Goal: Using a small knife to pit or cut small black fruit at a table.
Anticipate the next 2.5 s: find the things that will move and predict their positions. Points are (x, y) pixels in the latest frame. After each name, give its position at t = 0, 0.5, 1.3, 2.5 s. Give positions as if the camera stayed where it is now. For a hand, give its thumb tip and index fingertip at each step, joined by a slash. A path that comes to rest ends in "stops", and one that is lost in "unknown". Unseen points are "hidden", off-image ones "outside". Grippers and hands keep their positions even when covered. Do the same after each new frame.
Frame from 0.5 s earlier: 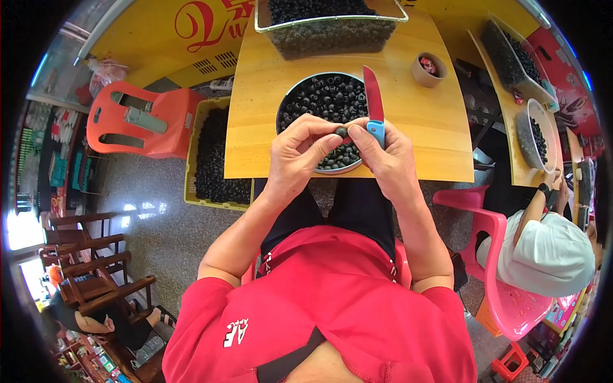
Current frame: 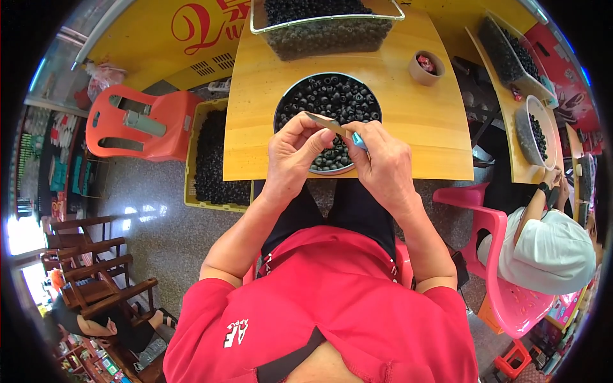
small knife with blue handle: (340, 129) (354, 119) (382, 110) (368, 111)
small black fruit: (334, 137) (330, 142) (220, 121) hidden
left hand: (329, 133)/(329, 125) (325, 151)/(329, 140) (225, 130)/(220, 122) (305, 141)/(306, 139)
right hand: (351, 140)/(353, 130) (357, 132)/(359, 126) (367, 124)/(362, 128) (359, 126)/(359, 131)

